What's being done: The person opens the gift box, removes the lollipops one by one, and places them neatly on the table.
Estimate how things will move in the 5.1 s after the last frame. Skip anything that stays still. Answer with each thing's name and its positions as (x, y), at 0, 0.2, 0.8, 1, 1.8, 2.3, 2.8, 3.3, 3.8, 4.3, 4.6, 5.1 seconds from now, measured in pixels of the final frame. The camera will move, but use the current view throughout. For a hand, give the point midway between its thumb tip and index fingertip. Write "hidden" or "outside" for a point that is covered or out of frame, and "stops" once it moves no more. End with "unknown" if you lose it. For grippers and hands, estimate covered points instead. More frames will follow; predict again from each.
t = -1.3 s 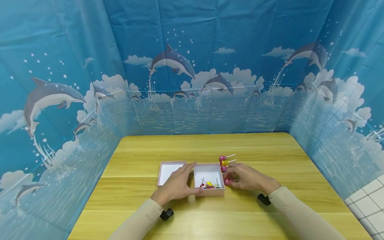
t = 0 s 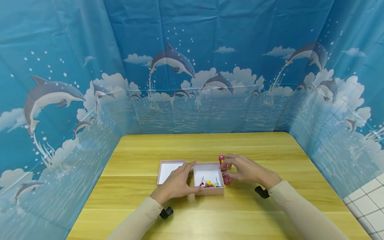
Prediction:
yellow lollipop: (209, 183) (209, 183) (209, 183) (209, 183) (205, 181) (204, 176) (203, 169) (206, 162) (215, 157) (227, 153) (233, 151) (240, 150)
right hand: (229, 172) (225, 172) (211, 173) (210, 178) (211, 182) (208, 180) (207, 171) (210, 164) (219, 159) (231, 154) (237, 152) (245, 150)

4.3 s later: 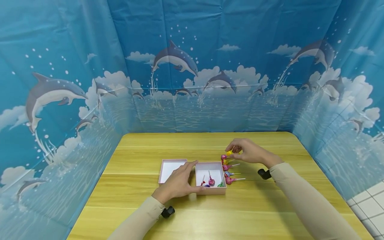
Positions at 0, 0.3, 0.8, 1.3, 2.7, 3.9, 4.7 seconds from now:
yellow lollipop: (230, 153) (236, 151) (243, 150) (245, 156) hidden hidden (246, 156)
right hand: (234, 154) (240, 152) (248, 150) (249, 155) (244, 154) (215, 173) (216, 184)

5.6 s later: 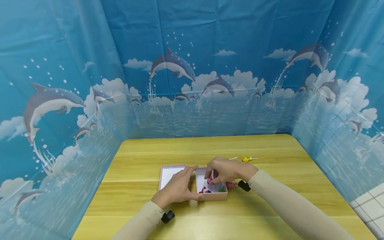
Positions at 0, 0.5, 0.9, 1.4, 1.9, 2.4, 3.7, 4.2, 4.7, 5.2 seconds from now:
pink lollipop: (210, 181) (209, 177) (211, 175) (215, 174) (220, 171) (225, 168) (241, 160) (246, 161) (246, 164) (246, 164)
right hand: (214, 183) (214, 179) (216, 177) (219, 175) (223, 172) (228, 169) (246, 161) (251, 161) (251, 164) (251, 165)

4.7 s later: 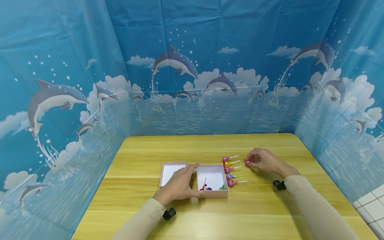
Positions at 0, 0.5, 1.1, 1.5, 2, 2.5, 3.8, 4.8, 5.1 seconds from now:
right hand: (252, 163) (252, 164) (254, 162) (252, 159) (255, 168) (252, 165) (246, 161) (212, 180) (209, 185)

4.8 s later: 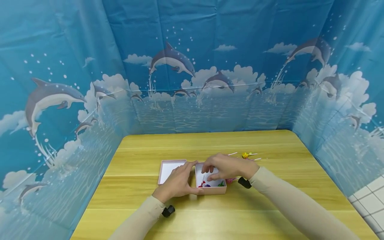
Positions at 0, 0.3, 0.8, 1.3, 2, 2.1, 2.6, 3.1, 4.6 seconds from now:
red lollipop: (203, 183) (203, 183) (203, 181) (203, 181) (206, 173) (207, 172) (210, 168) (218, 161) (243, 160)
right hand: (211, 177) (207, 182) (212, 175) (208, 179) (214, 173) (215, 172) (215, 169) (222, 164) (247, 161)

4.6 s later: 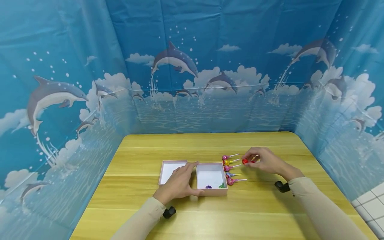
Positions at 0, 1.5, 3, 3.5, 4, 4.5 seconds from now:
red lollipop: (245, 161) (251, 168) hidden hidden (255, 165) (255, 165)
right hand: (249, 163) (255, 169) (236, 167) (216, 178) (214, 187) (213, 185)

